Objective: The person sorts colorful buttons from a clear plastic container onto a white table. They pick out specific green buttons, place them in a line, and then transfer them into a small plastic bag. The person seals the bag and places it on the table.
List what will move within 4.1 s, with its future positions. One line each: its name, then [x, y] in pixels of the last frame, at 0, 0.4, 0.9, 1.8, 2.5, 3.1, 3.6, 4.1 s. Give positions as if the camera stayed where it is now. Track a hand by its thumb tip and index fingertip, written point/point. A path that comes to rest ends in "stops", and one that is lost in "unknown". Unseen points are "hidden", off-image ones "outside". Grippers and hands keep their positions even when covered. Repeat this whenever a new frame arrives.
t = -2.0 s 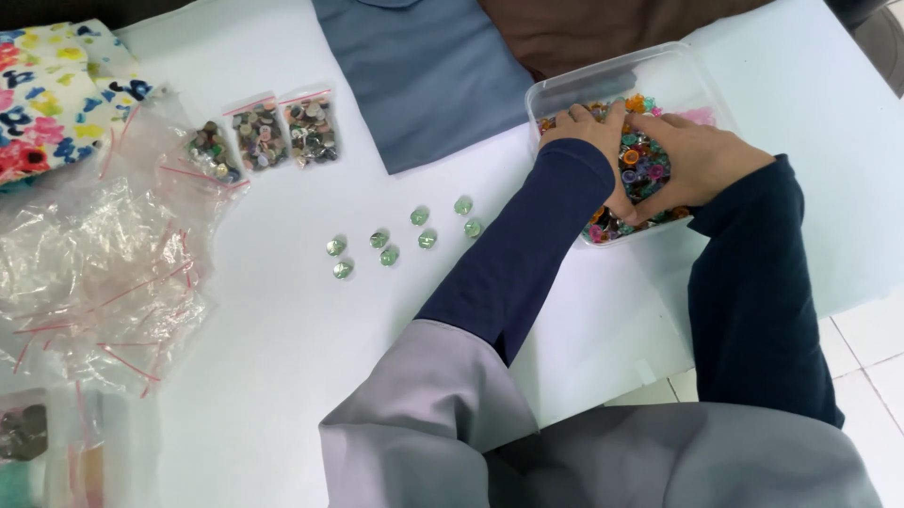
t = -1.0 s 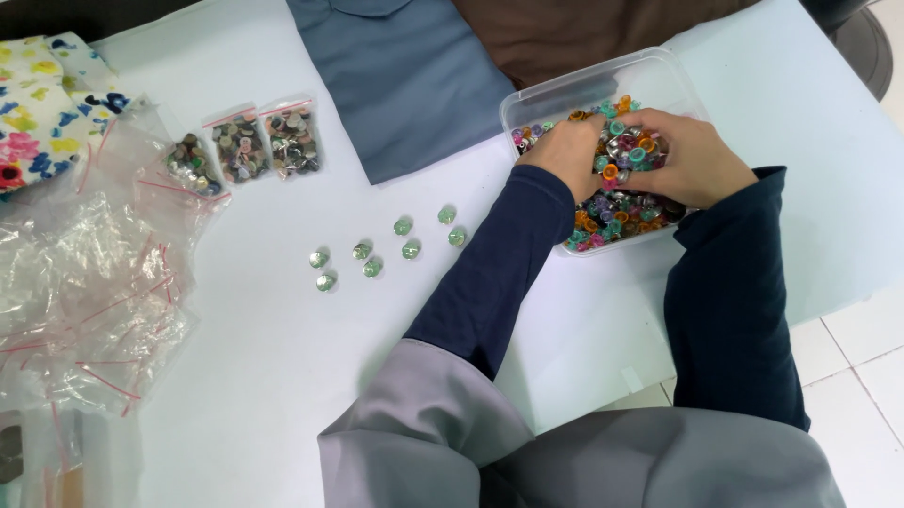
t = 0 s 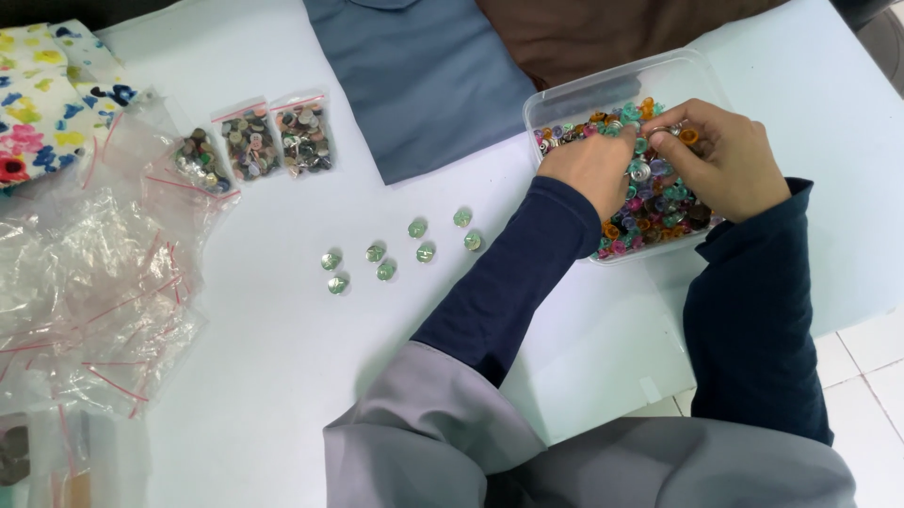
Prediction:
pale green shiny button: hidden hidden hidden [630, 164] [444, 238] [297, 297] hidden hidden
left hand: [614, 173]/[628, 124] [606, 166]/[629, 119] [631, 129]/[623, 130] [614, 175]/[607, 160] [606, 179]/[613, 163] [296, 309]/[282, 293] [297, 327]/[290, 314] [309, 309]/[303, 303]
right hand: [654, 135]/[647, 133] [652, 140]/[644, 131] [667, 133]/[646, 132] [622, 176]/[624, 151] [657, 139]/[670, 126] [397, 375]/[386, 383] [285, 301]/[282, 299] [304, 277]/[294, 271]

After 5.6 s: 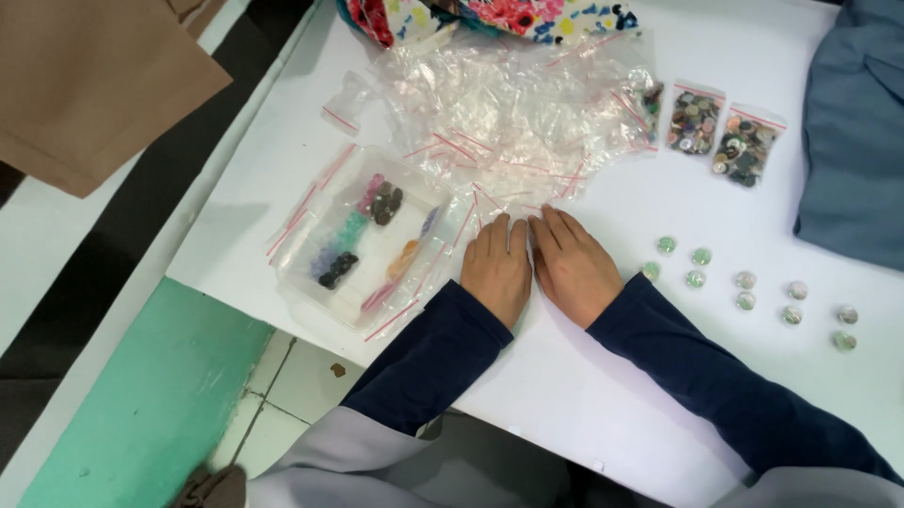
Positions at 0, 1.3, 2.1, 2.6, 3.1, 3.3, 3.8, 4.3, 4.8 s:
small clear zip bag: hidden [765, 229] [690, 283] [698, 283] [679, 269] [637, 229] [631, 226] [672, 288] [664, 290]
pale green shiny button: [650, 270] [650, 270] [650, 270] [650, 270] [650, 270] [650, 270] [679, 269] [720, 269] [632, 311]
left hand: [520, 250]/[520, 223] [660, 221]/[696, 215] [688, 253]/[683, 257] [691, 271]/[679, 260] [692, 233]/[711, 250] [645, 178]/[675, 195] [629, 173]/[674, 196] [696, 260]/[724, 282] [694, 256]/[716, 281]
right hand: [539, 254]/[532, 218] [784, 247]/[781, 237] [745, 275]/[746, 265] [747, 269]/[742, 265] [742, 270]/[727, 269] [723, 258]/[737, 210] [662, 272]/[658, 261] [744, 269]/[745, 264] [735, 262]/[752, 255]

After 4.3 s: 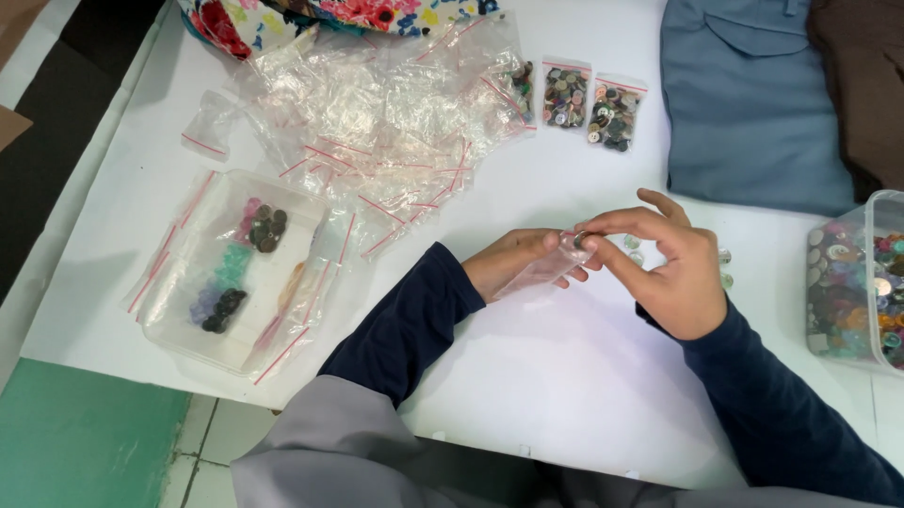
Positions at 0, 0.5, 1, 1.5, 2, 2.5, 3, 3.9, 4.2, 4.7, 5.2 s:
small clear zip bag: [544, 267] [542, 270] [533, 239] [517, 224] [617, 276] [619, 272] [576, 216] [614, 246] [581, 221] [616, 262] [631, 267]
pale green shiny button: [583, 250] [583, 250] [583, 250] [590, 251] [666, 256] hidden hidden hidden hidden hidden hidden
pale green shiny button: [636, 258] [636, 258] [636, 258] [636, 258] [636, 258] [625, 260] [614, 262] hidden hidden hidden hidden
pale green shiny button: hidden hidden hidden hidden hidden hidden hidden hidden [673, 240] [707, 215] hidden
pale green shiny button: [675, 263] [675, 263] [675, 263] [675, 263] [675, 263] [675, 263] [675, 263] [675, 263] [675, 260] [709, 223] hidden
pale green shiny button: [581, 241] [524, 294] [530, 271] [521, 258] [602, 298] hidden hidden hidden hidden hidden hidden
left hand: [553, 237]/[593, 251] [558, 233]/[589, 251] [523, 193]/[565, 199] [501, 182]/[544, 186] [635, 246]/[663, 263] [634, 238]/[666, 257] [559, 168]/[602, 178] [621, 213]/[646, 228] [566, 165]/[617, 185] [616, 220]/[652, 241] [633, 229]/[662, 249]
right hand: [589, 240]/[590, 235] [586, 234]/[596, 224] [612, 221]/[603, 202] [596, 252]/[594, 247] [667, 264]/[654, 251] [673, 259]/[660, 239] [635, 260]/[625, 234] [684, 224]/[680, 201] [676, 264]/[671, 239] [703, 229]/[719, 210] [715, 244]/[701, 231]

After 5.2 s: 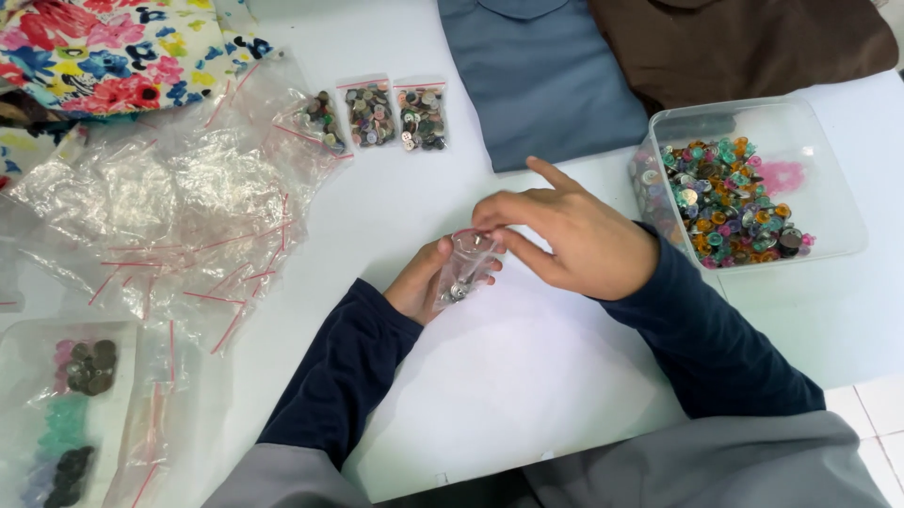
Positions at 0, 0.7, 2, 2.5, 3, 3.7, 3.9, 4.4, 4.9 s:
small clear zip bag: [465, 267] [493, 240] [440, 220] [445, 217] [456, 212] [449, 220] [454, 215] [457, 219] [451, 214]
left hand: [449, 232]/[489, 239] [464, 195]/[522, 205] [385, 187]/[453, 169] [442, 242]/[437, 228] [458, 259]/[438, 228] [445, 252]/[444, 243] [452, 256]/[444, 242] [466, 262]/[446, 251] [442, 240]/[439, 230]
right hand: [499, 232]/[479, 226] [567, 226]/[552, 217] [443, 243]/[445, 236] [456, 236]/[445, 218] [459, 217]/[461, 222] [455, 241]/[455, 227] [456, 240]/[458, 223] [460, 242]/[452, 227] [463, 225]/[449, 215]

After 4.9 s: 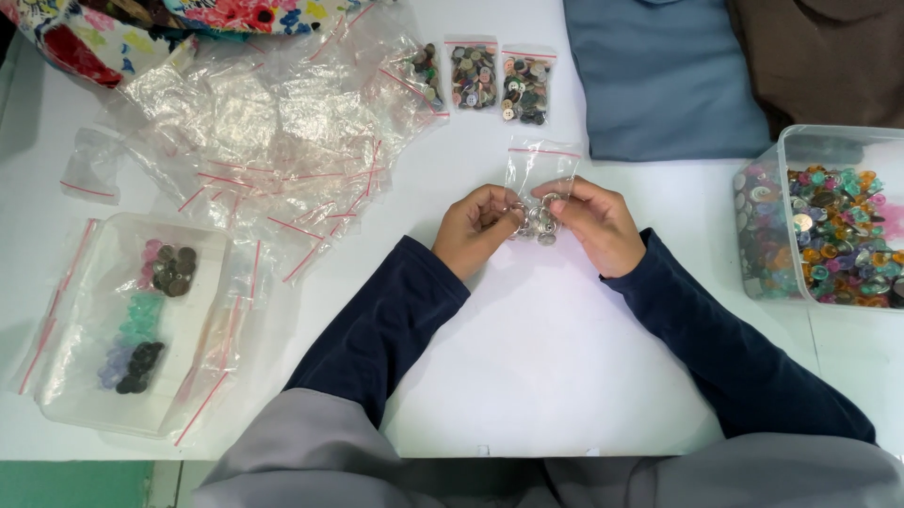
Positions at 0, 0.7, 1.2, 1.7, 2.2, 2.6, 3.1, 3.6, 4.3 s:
small clear zip bag: [538, 192] [542, 195] [533, 203] [533, 190] [526, 204] [539, 207] [534, 221] [523, 239] [528, 242]
left hand: [521, 216]/[520, 207] [527, 215]/[525, 211] [538, 236]/[524, 220] [538, 228]/[525, 213] [525, 216]/[520, 217] [533, 215]/[526, 212] [518, 202]/[523, 208] [507, 194]/[516, 229] [513, 196]/[519, 235]
right hand: [551, 205]/[537, 192] [555, 201]/[553, 195] [540, 213]/[542, 218] [540, 224]/[536, 207] [539, 225]/[532, 216] [544, 221]/[538, 217] [541, 228]/[535, 217] [553, 200]/[544, 242] [560, 195]/[550, 241]

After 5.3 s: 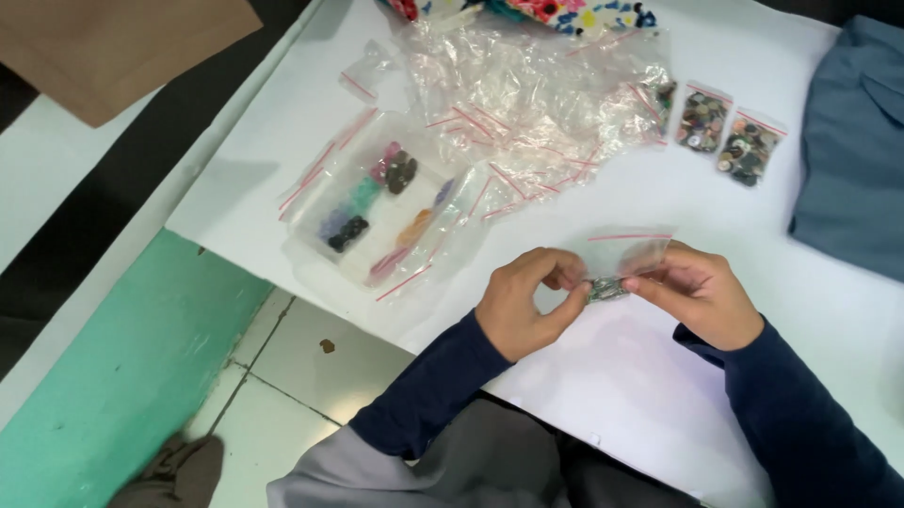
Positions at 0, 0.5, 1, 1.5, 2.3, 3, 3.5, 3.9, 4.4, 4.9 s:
small clear zip bag: [619, 265] [358, 191] [357, 198] [356, 204] [359, 203] [368, 197] [369, 195] [372, 197] [373, 199] [352, 187]
left hand: [585, 287]/[581, 278] [348, 231]/[330, 228] [353, 218]/[315, 175] [352, 196]/[309, 158] [365, 204]/[325, 178] [356, 221]/[340, 191] [358, 225]/[345, 189] [361, 226]/[341, 172] [365, 229]/[343, 172] [363, 191]/[319, 162]
right hand: [630, 287]/[619, 274] [381, 187]/[377, 174] [372, 197]/[368, 176] [381, 234]/[377, 229] [403, 242]/[396, 231] [406, 205]/[405, 204] [411, 210]/[398, 195] [407, 202]/[403, 185] [405, 204]/[402, 187] [388, 175]/[382, 164]

